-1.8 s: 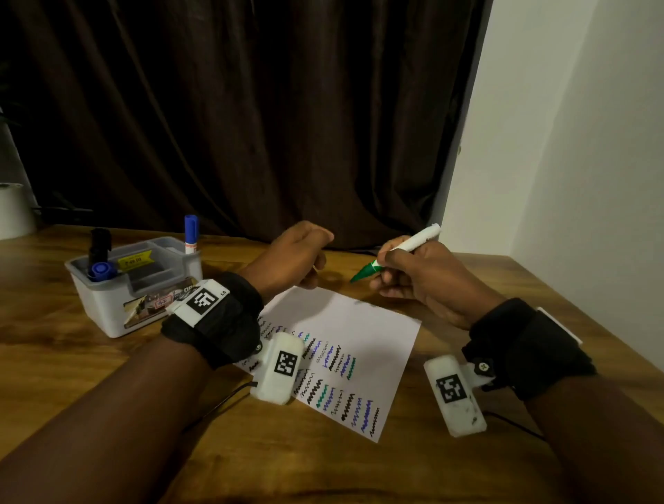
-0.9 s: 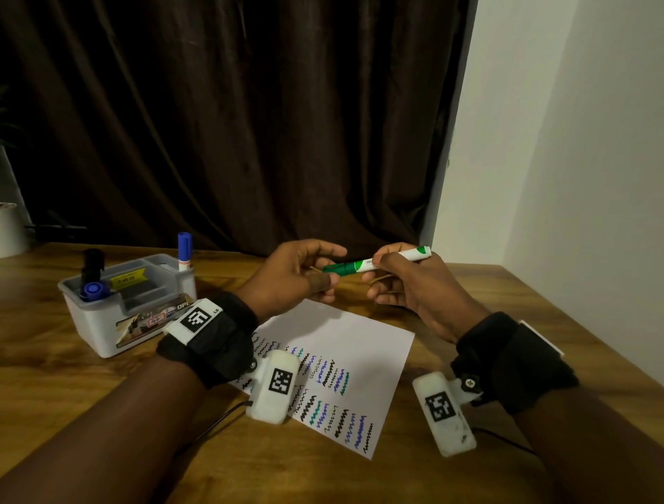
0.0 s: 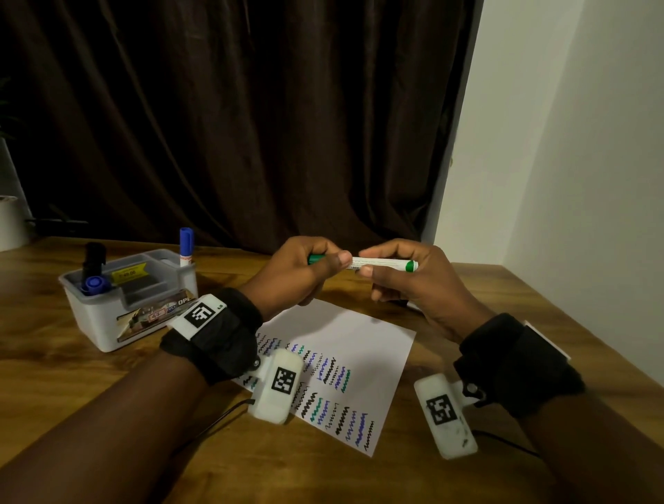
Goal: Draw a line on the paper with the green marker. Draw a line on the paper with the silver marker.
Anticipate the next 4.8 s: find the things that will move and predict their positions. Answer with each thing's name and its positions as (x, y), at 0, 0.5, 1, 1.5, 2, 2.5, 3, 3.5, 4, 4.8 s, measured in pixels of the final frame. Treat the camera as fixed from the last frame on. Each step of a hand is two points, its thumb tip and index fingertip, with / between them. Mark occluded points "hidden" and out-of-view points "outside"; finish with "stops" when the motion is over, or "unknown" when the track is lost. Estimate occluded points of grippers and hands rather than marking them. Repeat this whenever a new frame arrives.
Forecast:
green and white marker: (365, 263) (351, 253) (294, 233) (111, 167) (171, 231) (174, 254) stops
green marker cap: (320, 259) (307, 250) (252, 209) (73, 118) (169, 213) (173, 242) stops
silver and black marker: (413, 306) (413, 306) (413, 306) (413, 306) (413, 306) (413, 306) (413, 306) (413, 306) (398, 302) (368, 253)
left hand: (347, 254)/(345, 268) (333, 247)/(333, 254) (277, 209)/(280, 220) (107, 132)/(102, 144) (170, 232)/(171, 231) (193, 169)/(187, 147) (347, 252)/(345, 245) (331, 259)/(334, 254) (333, 254)/(337, 254) (362, 259)/(364, 290)
right hand: (365, 269)/(362, 255) (353, 299)/(353, 298) (359, 308)/(357, 315) (354, 316)/(351, 323) (352, 315)/(349, 324) (352, 315)/(349, 323) (348, 314)/(346, 323) (405, 261)/(400, 264) (409, 313)/(415, 300) (360, 268)/(352, 272)

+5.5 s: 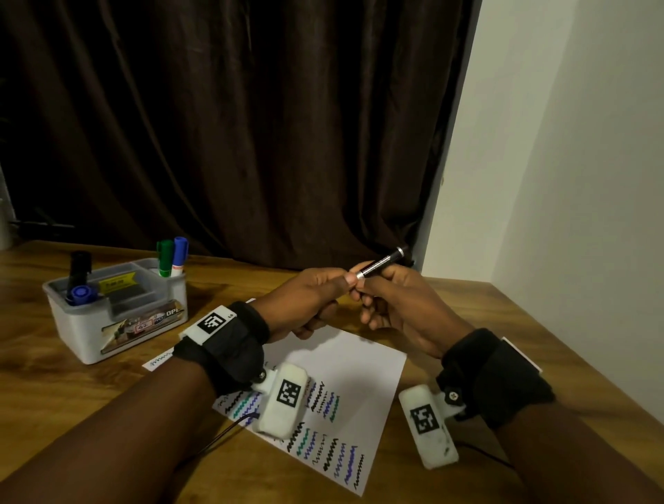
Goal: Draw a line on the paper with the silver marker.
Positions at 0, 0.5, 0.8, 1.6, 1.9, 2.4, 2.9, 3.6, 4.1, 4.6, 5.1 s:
silver and black marker: (368, 271) (363, 321) (356, 327) (348, 356) (349, 360) (350, 359) (351, 356) (352, 354) (356, 351) (358, 347) (370, 309)
left hand: (352, 274)/(355, 296) (327, 249)/(332, 282) (340, 297)/(326, 323) (336, 305)/(320, 329) (335, 305)/(319, 328) (336, 307)/(319, 330) (335, 308)/(319, 329) (337, 307)/(319, 330) (336, 308)/(319, 329) (336, 307)/(318, 328) (320, 277)/(314, 288)
right hand: (359, 279)/(347, 276) (351, 312)/(357, 332) (345, 321)/(344, 341) (338, 360)/(330, 361) (340, 364)/(333, 364) (339, 363)/(333, 364) (344, 358)/(337, 360) (347, 354)/(339, 358) (349, 351)/(344, 356) (352, 348)/(347, 351) (359, 306)/(353, 309)

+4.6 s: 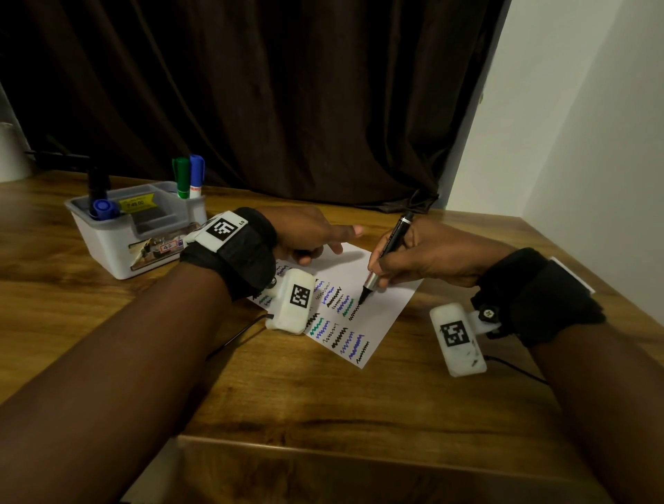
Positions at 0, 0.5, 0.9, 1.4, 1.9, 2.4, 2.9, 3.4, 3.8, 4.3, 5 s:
silver and black marker: (385, 259) (399, 221) (425, 187) (414, 192) (389, 193) (405, 192) (373, 175) (85, 43) (167, 130) (183, 153) hidden
black marker cap: hidden hidden (350, 198) (363, 205) (341, 190) (359, 191) (335, 171) outside (156, 91) (183, 146) hidden
white paper with scribbled lines: (335, 296) (335, 296) (335, 296) (335, 296) (335, 296) (335, 296) (335, 296) (335, 296) (335, 296) (335, 296) (319, 281)
left hand: (359, 228)/(340, 252) (343, 197)/(336, 210) (344, 209)/(356, 190) (354, 206)/(366, 187) (372, 189)/(372, 209) (385, 189)/(382, 210) (349, 174)/(346, 170) (72, 1)/(67, 32) (171, 113)/(160, 102) (169, 151)/(183, 142) (286, 343)/(286, 307)
right hand: (375, 268)/(370, 271) (384, 226)/(378, 230) (409, 184)/(397, 192) (403, 190)/(393, 197) (380, 207)/(375, 196) (394, 211)/(390, 204) (366, 272)/(356, 278) (368, 272)/(359, 279) (368, 272)/(358, 279) (367, 272)/(356, 280) (373, 311)/(363, 306)

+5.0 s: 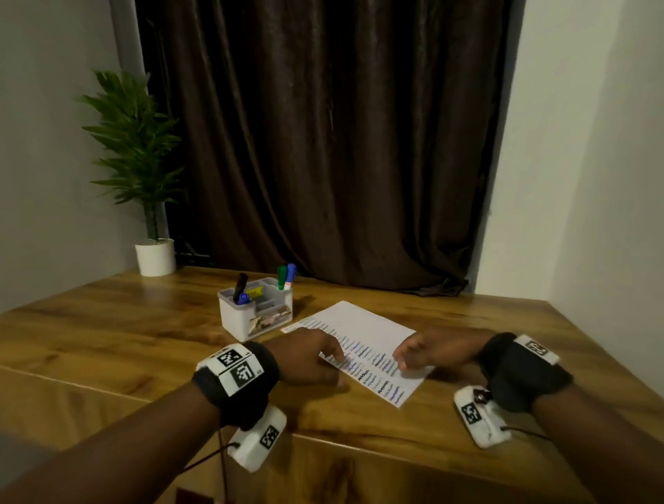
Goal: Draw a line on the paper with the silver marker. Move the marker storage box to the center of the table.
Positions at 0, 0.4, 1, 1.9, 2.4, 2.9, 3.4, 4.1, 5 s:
green and white marker: (281, 281) (281, 281) (281, 281) (281, 281) (281, 281) (281, 281) (281, 281) (280, 300) (330, 256)
green marker cap: (281, 274) (281, 274) (281, 274) (281, 274) (281, 274) (281, 274) (281, 274) (280, 295) (330, 255)
silver and black marker: hidden hidden hidden hidden hidden (279, 259) (279, 259) (288, 285) (326, 264)
black marker cap: hidden hidden hidden hidden hidden (279, 257) (279, 257) (289, 283) (326, 261)
white paper with scribbled lines: (363, 345) (453, 380) (583, 410) (599, 405) (576, 404) stops
grey marker storage box: (256, 309) (256, 309) (256, 309) (256, 309) (256, 309) (256, 309) (247, 304) (254, 317) (312, 260)
left hand: (343, 381)/(343, 361) (436, 448)/(415, 414) (520, 480)/(477, 406) (520, 475)/(480, 409) (304, 386)/(307, 376) (228, 333)/(214, 303) (241, 314)/(227, 303) (216, 320)/(227, 316) (290, 260)/(300, 259)
right hand: (398, 365)/(393, 364) (478, 448)/(484, 412) (589, 483)/(611, 451) (593, 457)/(620, 444) (373, 357)/(377, 360) (306, 285)/(302, 299) (281, 294)/(278, 297) (294, 315)/(297, 310) (337, 266)/(339, 263)

